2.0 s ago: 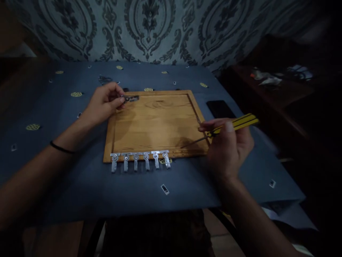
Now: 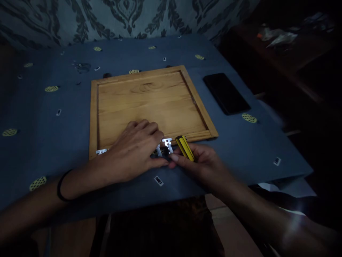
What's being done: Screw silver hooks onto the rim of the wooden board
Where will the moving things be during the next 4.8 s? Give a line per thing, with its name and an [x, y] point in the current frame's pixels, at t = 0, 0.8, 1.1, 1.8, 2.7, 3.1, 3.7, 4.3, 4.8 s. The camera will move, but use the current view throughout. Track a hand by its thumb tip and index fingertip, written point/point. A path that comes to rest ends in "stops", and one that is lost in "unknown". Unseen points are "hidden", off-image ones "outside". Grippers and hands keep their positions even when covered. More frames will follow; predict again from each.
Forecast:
yellow and black screwdriver: [186, 151] [184, 149] [189, 148] [245, 138] [232, 142] [231, 144] [232, 142] [235, 145] [235, 147]
left hand: [165, 160]/[160, 145] [171, 156]/[162, 145] [169, 154]/[162, 145] [167, 155]/[164, 144] [170, 169]/[162, 142] [162, 160]/[161, 143] [161, 156]/[163, 144] [167, 153]/[166, 144] [168, 156]/[166, 142]
right hand: [166, 153]/[171, 164] [166, 153]/[171, 162] [170, 152]/[175, 164] [230, 136]/[210, 137] [211, 140]/[197, 140] [213, 142]/[198, 141] [212, 142]/[199, 141] [210, 145]/[198, 142] [207, 154]/[201, 144]

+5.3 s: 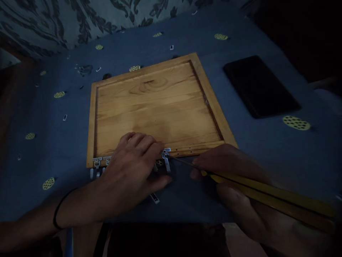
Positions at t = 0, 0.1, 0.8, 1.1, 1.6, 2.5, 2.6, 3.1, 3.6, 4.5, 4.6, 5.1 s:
yellow and black screwdriver: [248, 187] [247, 187] [244, 189] [243, 189] [243, 189] [250, 195] [250, 195] [250, 198] [246, 196] [236, 189] stops
left hand: [168, 171]/[164, 154] [166, 174]/[162, 154] [161, 173]/[156, 154] [160, 171]/[157, 155] [164, 176]/[158, 152] [167, 168]/[166, 152] [167, 167]/[166, 152] [167, 168]/[165, 154] [168, 168]/[165, 154] [141, 174]/[138, 155] [157, 186]/[151, 160] [108, 142]/[112, 131]
right hand: [209, 181]/[193, 169] [208, 180]/[192, 166] [211, 179]/[194, 170] [209, 178]/[192, 168] [211, 179]/[194, 169] [207, 187]/[193, 172] [206, 187]/[192, 173] [203, 182]/[193, 178] [208, 186]/[191, 175] [209, 176]/[192, 170] [207, 175]/[189, 172] [210, 178]/[192, 169]

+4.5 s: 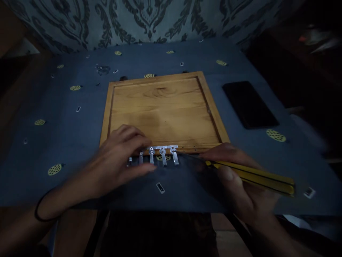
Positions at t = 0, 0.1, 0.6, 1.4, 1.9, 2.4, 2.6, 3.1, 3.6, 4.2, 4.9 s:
yellow and black screwdriver: [238, 172] [238, 172] [236, 173] [226, 181] [225, 178] [224, 178] [224, 179] [225, 175] [226, 174] [229, 182] [230, 187]
left hand: [155, 162]/[151, 147] [167, 175]/[162, 153] [130, 132]/[132, 123] [91, 110]/[95, 107] [93, 112]/[98, 109] [96, 112]/[101, 109] [103, 111]/[101, 107] [105, 89]/[100, 83] [100, 88]/[94, 83] [95, 91]/[95, 93] [177, 139]/[172, 144]
right hand: [216, 164]/[202, 160] [215, 163]/[201, 161] [217, 167]/[201, 160] [205, 172]/[194, 167] [208, 170]/[197, 164] [207, 170]/[197, 163] [209, 172]/[198, 166] [207, 168]/[196, 163] [208, 168]/[197, 162] [209, 173]/[197, 168] [210, 176]/[196, 171]

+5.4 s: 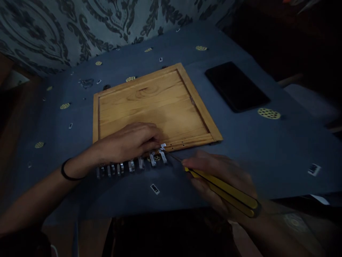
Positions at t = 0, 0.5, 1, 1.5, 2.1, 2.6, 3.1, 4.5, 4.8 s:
yellow and black screwdriver: [213, 183] [212, 182] [213, 184] [212, 183] [212, 182] [212, 181] [210, 181] hidden [210, 159]
left hand: [159, 143]/[153, 148] [162, 143]/[157, 148] [163, 142]/[156, 148] [164, 143]/[156, 149] [165, 143]/[156, 149] [163, 137]/[156, 148] [169, 169]/[157, 147] [170, 165]/[159, 153] [170, 165]/[159, 152]

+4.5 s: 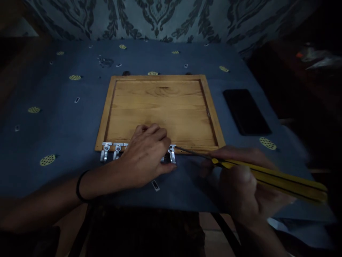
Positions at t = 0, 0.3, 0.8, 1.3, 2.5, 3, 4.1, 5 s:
yellow and black screwdriver: hidden [235, 168] [230, 158] [216, 130] [244, 125] [218, 131] [210, 128] [215, 129]

